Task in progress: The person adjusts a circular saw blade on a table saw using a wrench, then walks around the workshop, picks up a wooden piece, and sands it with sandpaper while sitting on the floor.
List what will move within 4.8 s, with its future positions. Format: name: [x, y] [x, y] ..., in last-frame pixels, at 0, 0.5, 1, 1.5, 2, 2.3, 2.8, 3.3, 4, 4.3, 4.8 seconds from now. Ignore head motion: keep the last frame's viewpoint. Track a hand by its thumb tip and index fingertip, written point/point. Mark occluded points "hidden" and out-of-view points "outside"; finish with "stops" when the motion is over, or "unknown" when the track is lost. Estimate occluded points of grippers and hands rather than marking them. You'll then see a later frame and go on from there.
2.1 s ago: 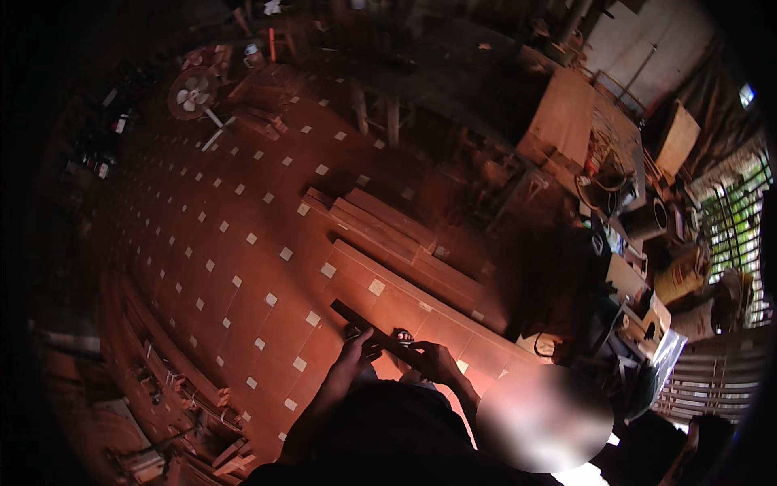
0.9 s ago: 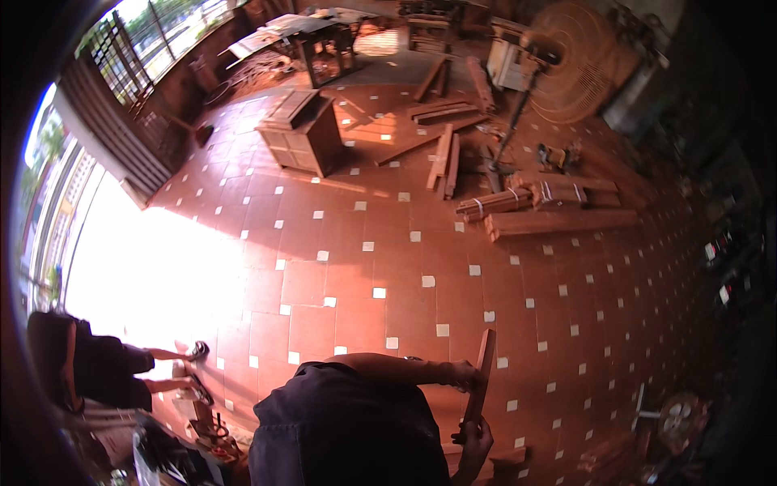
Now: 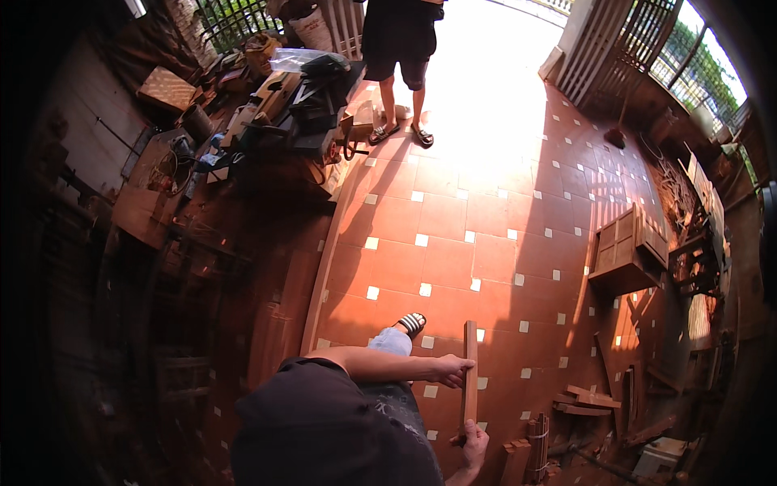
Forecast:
short wooden strip: [470, 382] [444, 264] [339, 199] [311, 225] [308, 219] [313, 229] [343, 251] [361, 284] [371, 369] [323, 403] [278, 468]
left hand: [475, 362]/[472, 378] [440, 246]/[448, 262] [327, 195]/[336, 202] [291, 233]/[301, 236] [292, 226]/[302, 229] [303, 237]/[312, 236] [342, 263]/[347, 259] [366, 294]/[367, 289] [369, 371]/[371, 367] [318, 407]/[323, 402] [268, 472]/[274, 467]
right hand: [471, 420]/[460, 432] [462, 309]/[461, 319] [406, 189]/[417, 196] [298, 127]/[297, 128] [297, 125]/[297, 127] [296, 124]/[296, 125] [299, 126]/[299, 126] [283, 146]/[278, 141] [320, 244]/[322, 243] [303, 265]/[306, 264] [233, 370]/[237, 368]

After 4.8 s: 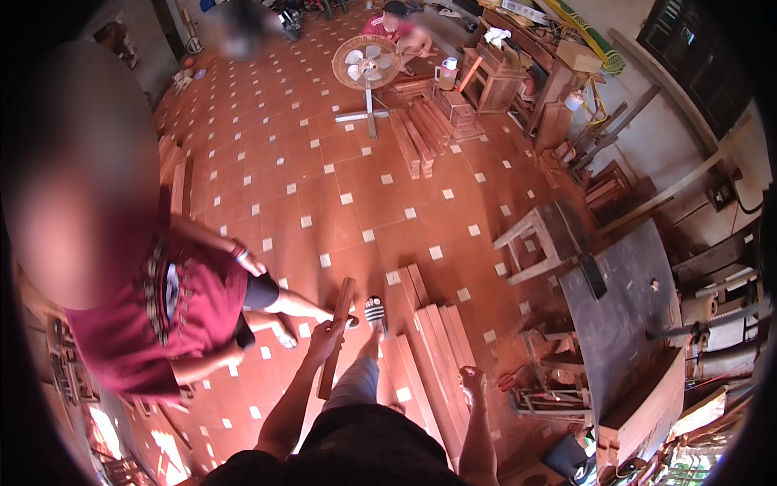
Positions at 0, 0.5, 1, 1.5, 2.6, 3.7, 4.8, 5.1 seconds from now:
short wooden strip: [336, 338] [289, 200] [252, 177] [239, 99] [263, 84] [221, 124] [214, 150] [217, 163]
wooden marking gauge: hidden hidden hidden hidden hidden [201, 98] [186, 146] [188, 152]
left hand: [342, 321]/[343, 326] [293, 187]/[293, 199] [256, 173]/[254, 185] [243, 103]/[240, 107] [264, 90]/[260, 95] [214, 123]/[220, 128] [209, 151]/[212, 151] [214, 164]/[216, 165]
right hand: [459, 371]/[458, 372] [435, 285]/[434, 291] [345, 134]/[350, 137] [304, 93]/[303, 95] [364, 91]/[369, 92] [207, 102]/[207, 107] [193, 150]/[194, 149] [194, 156]/[194, 155]

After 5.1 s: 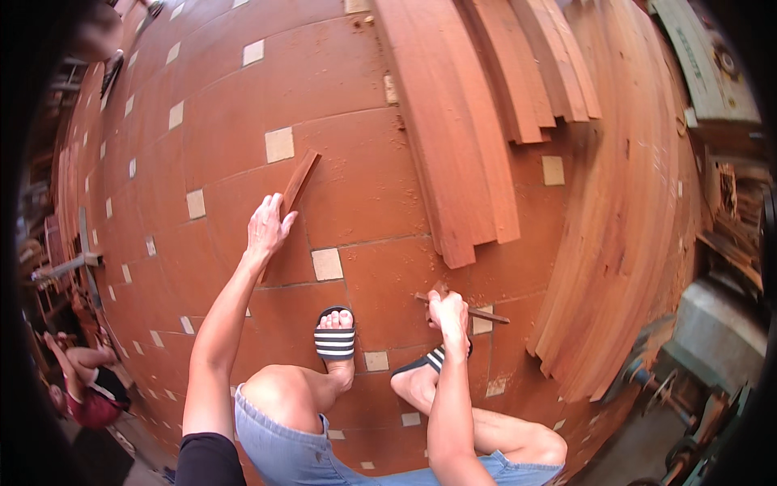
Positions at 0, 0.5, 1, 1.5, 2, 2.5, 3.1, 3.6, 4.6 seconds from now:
wooden marking gauge: [439, 301] [432, 296] [432, 296] [432, 296] [432, 296] [444, 281] [402, 285] [416, 302] [402, 265]
long wooden plank with mortise slots: [419, 109] [418, 94] [406, 94] [373, 70] [368, 116] [351, 124] [356, 120] [362, 138] [362, 151]
left hand: [294, 213]/[281, 202] [312, 202]/[299, 184] [392, 189]/[407, 186] [393, 211]/[424, 220] [357, 209]/[398, 217] [335, 206]/[388, 213] [333, 207]/[393, 215] [338, 213]/[392, 220] [336, 211]/[391, 211]
right hand: [435, 292]/[443, 302] [437, 252]/[480, 246] [451, 260]/[441, 265] [442, 269]/[400, 289] [454, 259]/[457, 264] [478, 271]/[447, 248] [420, 310]/[418, 262] [384, 310]/[412, 263] [423, 255]/[412, 220]

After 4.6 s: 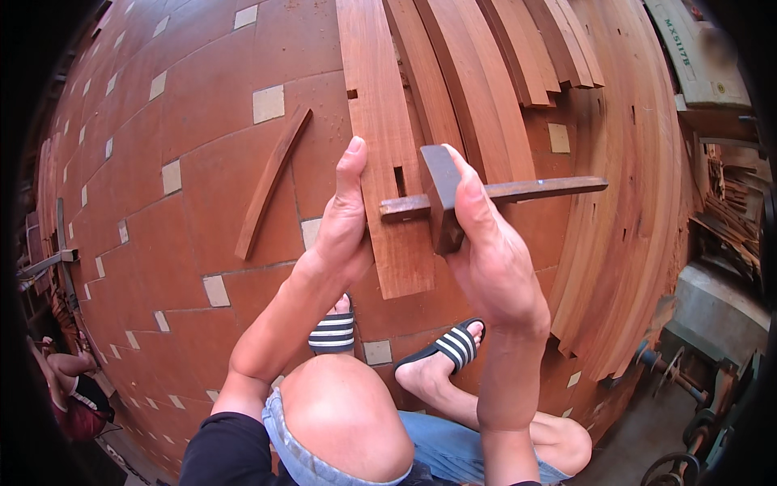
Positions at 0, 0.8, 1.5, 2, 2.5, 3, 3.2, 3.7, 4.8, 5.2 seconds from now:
short wooden strip: [271, 181] [271, 181] [271, 181] [271, 181] [271, 181] [271, 181] [271, 181] [271, 181] [478, 219] [507, 220]
wooden marking gauge: [442, 199] [434, 203] [439, 239] [445, 264] [423, 125] [452, 86] [517, 148] [525, 190] [562, 219] [552, 196]
long wooden plank with mortise slots: [374, 91] [373, 101] [366, 100] [371, 104] [370, 95] [381, 93] [391, 77] [444, 54] stops
left hand: [351, 135]/[413, 150] [344, 129]/[412, 144] [330, 144]/[405, 164] [331, 144]/[402, 162] [337, 145]/[405, 156] [360, 149]/[407, 158] [441, 178]/[390, 156] [454, 195]/[427, 153] [478, 235]/[474, 203] [495, 243]/[484, 259]
right hand: [479, 174]/[442, 156] [461, 159]/[426, 151] [394, 251]/[439, 189] [396, 268]/[442, 210] [383, 152]/[418, 108] [423, 98]/[443, 71] [496, 152]/[510, 127] [508, 195]/[525, 164] [545, 213]/[561, 198] [533, 184]/[558, 181]

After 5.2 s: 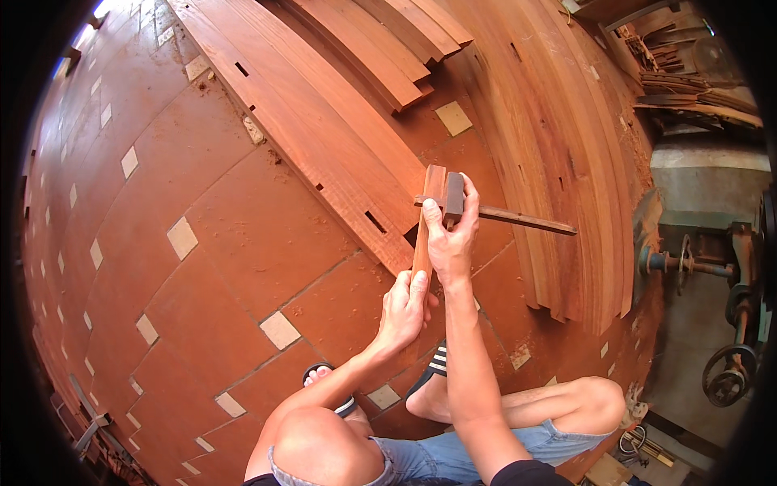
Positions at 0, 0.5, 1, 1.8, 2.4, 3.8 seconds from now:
short wooden strip: [425, 243] [425, 248] [426, 245] [416, 251] [290, 257] [289, 247]
wooden marking gauge: [454, 200] [448, 172] [455, 162] [478, 141] [341, 288] [323, 298]
left hand: [423, 271]/[424, 285] [427, 275]/[429, 300] [422, 282]/[426, 303] [413, 291]/[406, 305] [284, 249]/[318, 242] [284, 252]/[313, 253]
right hand: [429, 198]/[460, 176] [428, 178]/[457, 155] [436, 158]/[462, 139] [459, 137]/[484, 120] [348, 286]/[358, 233] [309, 309]/[321, 269]

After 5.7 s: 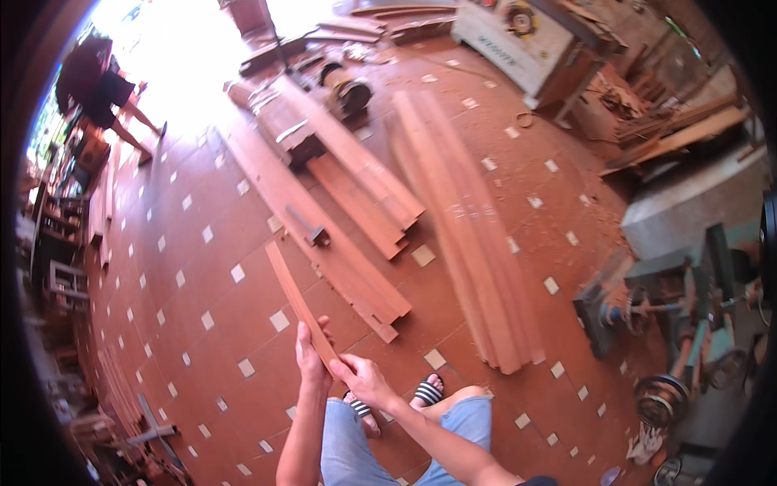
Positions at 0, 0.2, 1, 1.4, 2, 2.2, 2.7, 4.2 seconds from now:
short wooden strip: [303, 311] [389, 325] [609, 86] [605, 42] [620, 23] [594, 1] outside outside
left hand: [299, 320]/[319, 318] [379, 337]/[388, 327] [546, 86]/[561, 50] [587, 37]/[592, 18] [610, 17]/[611, 6] outside outside outside
right hand: [329, 357]/[328, 349] [425, 402]/[416, 410] [695, 139]/[673, 140] [661, 71]/[651, 72] [645, 40]/[646, 50] [656, 44]/[653, 49] [628, 7]/[626, 11] [605, 9]/[605, 12]

